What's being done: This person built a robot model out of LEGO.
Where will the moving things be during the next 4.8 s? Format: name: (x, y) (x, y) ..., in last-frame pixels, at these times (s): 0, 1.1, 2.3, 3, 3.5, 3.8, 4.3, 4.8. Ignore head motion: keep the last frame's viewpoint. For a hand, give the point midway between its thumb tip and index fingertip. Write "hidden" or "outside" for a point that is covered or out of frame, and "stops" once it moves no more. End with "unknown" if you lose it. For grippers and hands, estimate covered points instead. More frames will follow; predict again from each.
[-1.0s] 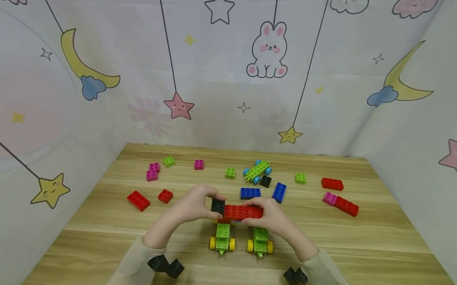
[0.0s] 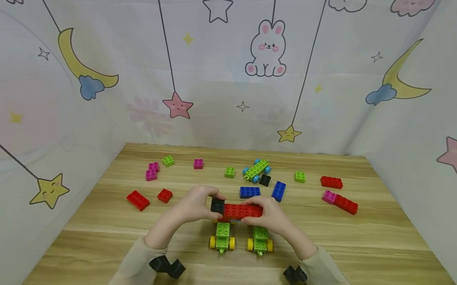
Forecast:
left hand: (220, 207) (223, 207) (237, 204) (245, 209) (241, 209) stops
right hand: (236, 211) (236, 211) (250, 200) (268, 178) (266, 174) (263, 175) (260, 177) (260, 178)

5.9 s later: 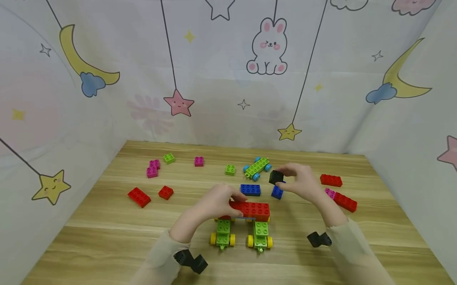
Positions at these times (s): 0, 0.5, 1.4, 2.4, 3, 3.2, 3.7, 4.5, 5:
black square brick: (276, 177) (273, 196) (272, 205) stops
right hand: (271, 176) (268, 196) (267, 204) (265, 205) (262, 205) stops

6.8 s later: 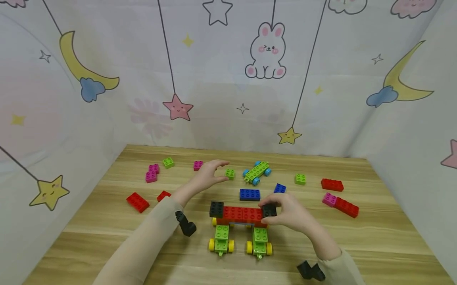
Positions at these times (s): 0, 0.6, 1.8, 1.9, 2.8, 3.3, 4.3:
lime green square brick: (230, 173) (230, 173) (228, 173) (228, 173) (230, 174) (232, 192) (235, 208)
left hand: (226, 170) (227, 171) (228, 172) (227, 171) (230, 175) (232, 192) (235, 208)

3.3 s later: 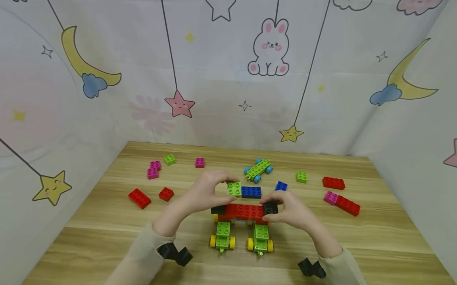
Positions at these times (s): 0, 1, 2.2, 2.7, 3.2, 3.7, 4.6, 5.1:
lime green square brick: (234, 189) (237, 205) stops
left hand: (234, 190) (236, 206) stops

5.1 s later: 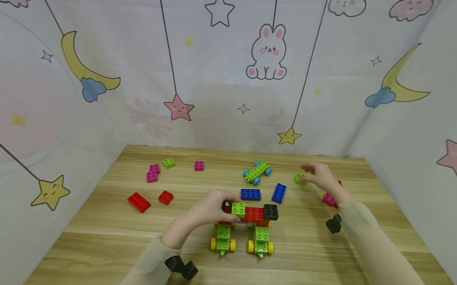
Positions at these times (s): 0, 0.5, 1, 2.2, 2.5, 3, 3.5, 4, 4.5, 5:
lime green square brick: (300, 178) (300, 178) (301, 178) (284, 167) (272, 177) (257, 195) (253, 206) stops
right hand: (294, 172) (293, 175) (293, 177) (277, 167) (265, 176) (249, 196) (245, 205) stops

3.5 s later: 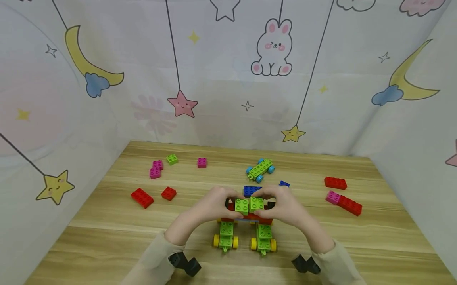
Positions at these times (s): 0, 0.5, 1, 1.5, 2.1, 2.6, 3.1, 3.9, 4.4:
right hand: (249, 203) (248, 205) (247, 206) (247, 206) (247, 207) (247, 206) (247, 207) (247, 207) (260, 181)

